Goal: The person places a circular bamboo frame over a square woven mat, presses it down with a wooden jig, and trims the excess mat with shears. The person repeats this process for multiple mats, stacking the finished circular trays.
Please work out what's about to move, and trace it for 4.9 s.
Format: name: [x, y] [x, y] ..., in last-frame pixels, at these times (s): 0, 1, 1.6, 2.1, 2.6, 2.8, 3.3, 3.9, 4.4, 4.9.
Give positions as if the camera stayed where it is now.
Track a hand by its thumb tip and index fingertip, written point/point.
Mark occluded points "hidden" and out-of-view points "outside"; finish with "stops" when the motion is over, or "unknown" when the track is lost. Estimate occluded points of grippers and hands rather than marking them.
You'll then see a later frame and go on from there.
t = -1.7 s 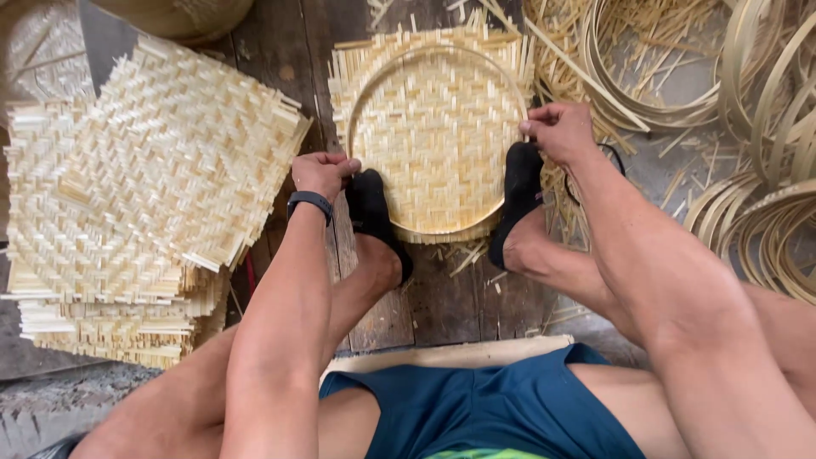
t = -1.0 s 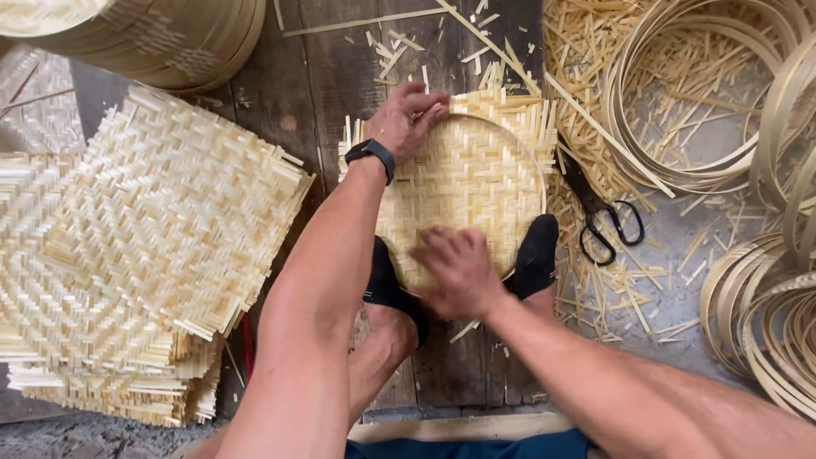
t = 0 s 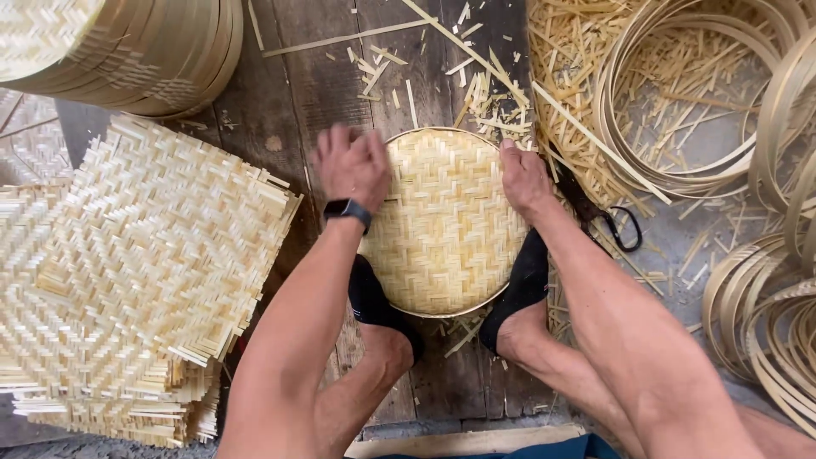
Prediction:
woven bamboo mat: [441, 221] [422, 207] [466, 218] [447, 225] [439, 217] [429, 212] [438, 216] [450, 228] [448, 232] [444, 238]
circular bamboo hoop: [441, 223] [423, 212] [467, 222] [449, 227] [441, 220] [431, 214] [440, 218] [452, 230] [450, 235] [446, 239]
round wooden jig: hidden hidden [470, 222] [451, 227] [444, 219] [431, 214] [440, 218] [450, 231] [450, 235] [446, 239]
black metal shears: [588, 210] [588, 210] [588, 210] [564, 213] [576, 250] [579, 238] [548, 216] [521, 188] [523, 183] [526, 193]
left hand: [387, 118]/[384, 125] [317, 210]/[321, 225] [337, 204]/[343, 189] [397, 212]/[346, 194] [483, 254]/[408, 174] [490, 241]/[437, 177] [492, 240]/[451, 182] [489, 267]/[473, 197] [469, 289]/[485, 221] [454, 296]/[484, 247]
right hand: [507, 137]/[509, 176] [546, 251]/[551, 245] [614, 180]/[555, 182] [584, 223]/[593, 212] [571, 274]/[578, 269] [569, 259]/[594, 264] [552, 234]/[576, 233] [549, 219]/[574, 207] [545, 221]/[573, 197] [554, 217]/[573, 203]

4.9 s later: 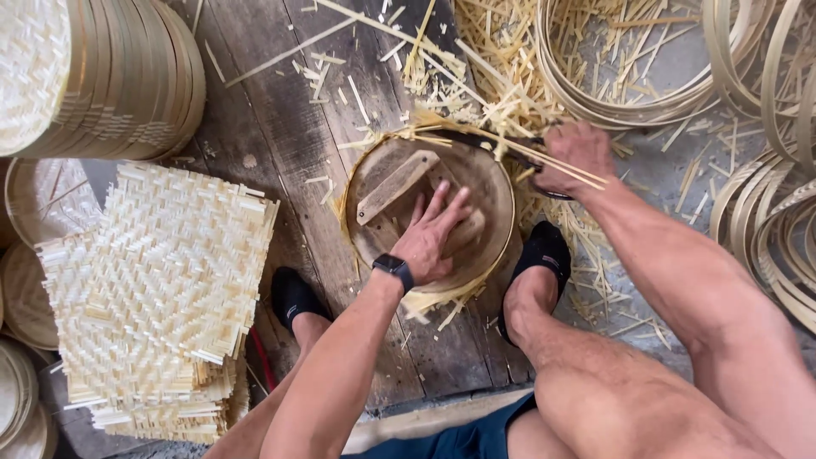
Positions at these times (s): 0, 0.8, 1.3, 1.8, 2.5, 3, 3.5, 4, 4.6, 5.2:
black metal shears: [516, 149] [522, 148] [514, 145] [510, 142] [500, 145] [508, 145] [518, 149] [508, 148] [535, 158] [529, 153]
left hand: [447, 265]/[467, 213] [483, 250]/[443, 186] [467, 268]/[447, 197] [440, 282]/[448, 207] [479, 212]/[412, 164] [471, 240]/[434, 170] [463, 264]/[457, 191] [492, 213]/[428, 182] [495, 225]/[434, 180] [486, 246]/[443, 184]
right hand: [549, 169]/[568, 150] [550, 174]/[565, 152] [539, 160]/[566, 141] [534, 160]/[560, 142] [533, 169]/[557, 139] [549, 165]/[572, 148] [550, 168]/[576, 153] [552, 158]/[566, 151] [565, 176]/[582, 171] [561, 161]/[579, 161]

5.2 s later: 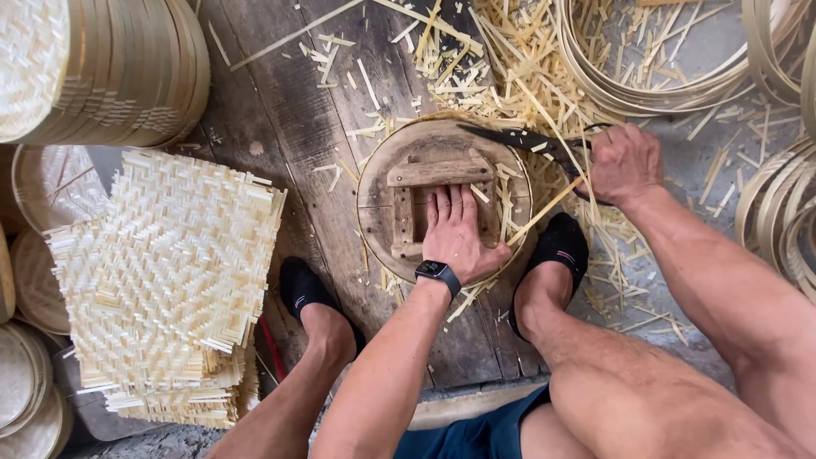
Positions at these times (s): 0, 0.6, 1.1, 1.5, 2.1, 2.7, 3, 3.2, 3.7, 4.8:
circular bamboo hoop: [444, 203] [444, 206] [446, 213] [453, 209] [458, 202] [444, 216] [447, 223] [452, 185] [439, 184] [377, 110]
round wooden jig: [442, 203] [444, 206] [446, 213] [453, 213] [456, 205] [442, 218] [447, 224] [453, 184] [442, 180] [637, 151]
black metal shears: [548, 147] [513, 126] [583, 142] [599, 160] stops
thin bamboo offcut strip: [544, 212] [544, 212] [544, 212] [612, 95] [689, 1] hidden hidden hidden hidden hidden
left hand: [503, 245]/[458, 181] [492, 268]/[466, 191] [474, 247]/[465, 202] [486, 104]/[477, 106] [441, 108]/[427, 123] [367, 198]/[357, 203] [374, 243]/[373, 244] [401, 242]/[396, 242] [427, 258]/[414, 258] [386, 199]/[388, 188]
right hand: [582, 155]/[602, 155] [559, 141]/[581, 124] [607, 170]/[627, 164] [579, 197]/[590, 183] [571, 171]/[578, 169] [529, 228]/[535, 217] [531, 230]/[534, 220] [537, 207]/[542, 191] [519, 209]/[531, 198] [683, 195]/[665, 168]

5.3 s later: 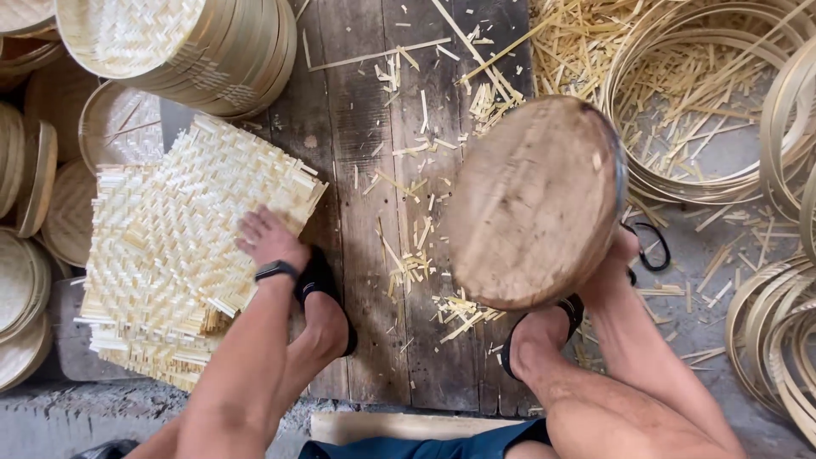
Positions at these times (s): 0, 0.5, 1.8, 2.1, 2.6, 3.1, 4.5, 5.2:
round wooden jig: [535, 201] [480, 217] [419, 199] hidden hidden hidden hidden hidden
woven bamboo mat: [223, 210] [236, 114] [471, 189] [447, 192] [438, 199] [434, 195] [440, 210] [440, 210]
left hand: [310, 240]/[255, 201] [219, 198]/[232, 187] [423, 255]/[418, 255] [380, 222]/[370, 220] [374, 223]/[360, 215] [369, 214]/[351, 206] [387, 181]/[316, 127] [352, 326]/[421, 375]
right hand: [564, 227]/[559, 200] [559, 232]/[544, 211] [441, 258]/[434, 215] [452, 256]/[444, 212] [759, 169]/outside outside unknown

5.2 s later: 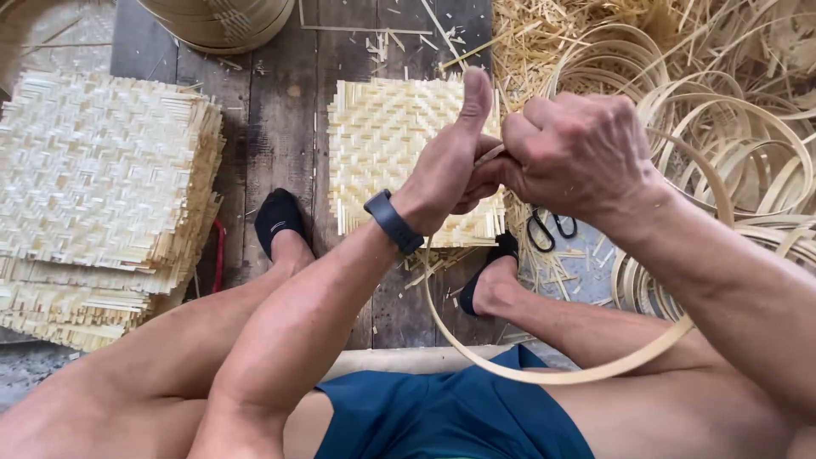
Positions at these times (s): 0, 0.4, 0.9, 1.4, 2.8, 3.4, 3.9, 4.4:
woven bamboo mat: [411, 159] [411, 159] [411, 159] [411, 159] [411, 159] [411, 159] [411, 159] [415, 144]
circular bamboo hoop: [576, 252] [513, 119] [473, 181] [465, 112] [406, 148] [399, 163] [401, 168] [417, 161]
left hand: [468, 79]/[471, 173] [390, 65]/[414, 105] [374, 85]/[385, 118] [352, 106]/[361, 141] [312, 141]/[311, 138] [326, 163]/[318, 163] [325, 170]/[314, 169] unknown
right hand: [471, 170]/[544, 155] [572, 76]/[586, 39] [582, 58]/[555, 93] [572, 87]/[546, 125] [485, 137]/[488, 123] [466, 158]/[472, 151] [471, 158]/[478, 153] [382, 233]/[382, 185]

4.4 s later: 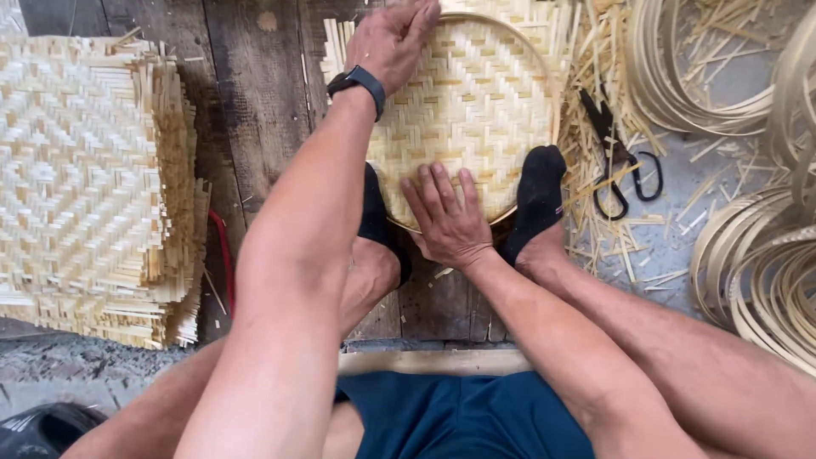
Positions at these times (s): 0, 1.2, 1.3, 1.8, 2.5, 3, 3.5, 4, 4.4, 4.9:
round wooden jig: hidden hidden hidden hidden hidden [457, 143] [443, 158] [441, 167] [443, 167] [447, 164]
black metal shears: [617, 150] [617, 150] [617, 150] [617, 150] [617, 150] [617, 150] [578, 182] [541, 152] [535, 142] [537, 166]
woven bamboo mat: [453, 115] [435, 152] [439, 147] [417, 112] [419, 143] [448, 141] [436, 156] [437, 165] stops
circular bamboo hoop: [455, 124] [434, 155] [438, 150] [416, 115] [418, 147] [447, 145] [436, 159] [433, 168] stops
right hand: [407, 236]/[406, 181] [515, 54]/[503, 94] [520, 54]/[510, 92] [790, 61]/[748, 59] [553, 115]/[513, 129] [584, 147]/[558, 138] [576, 220]/[598, 196] [551, 184]/[583, 170] [543, 165]/[578, 158] [537, 190]/[570, 178]

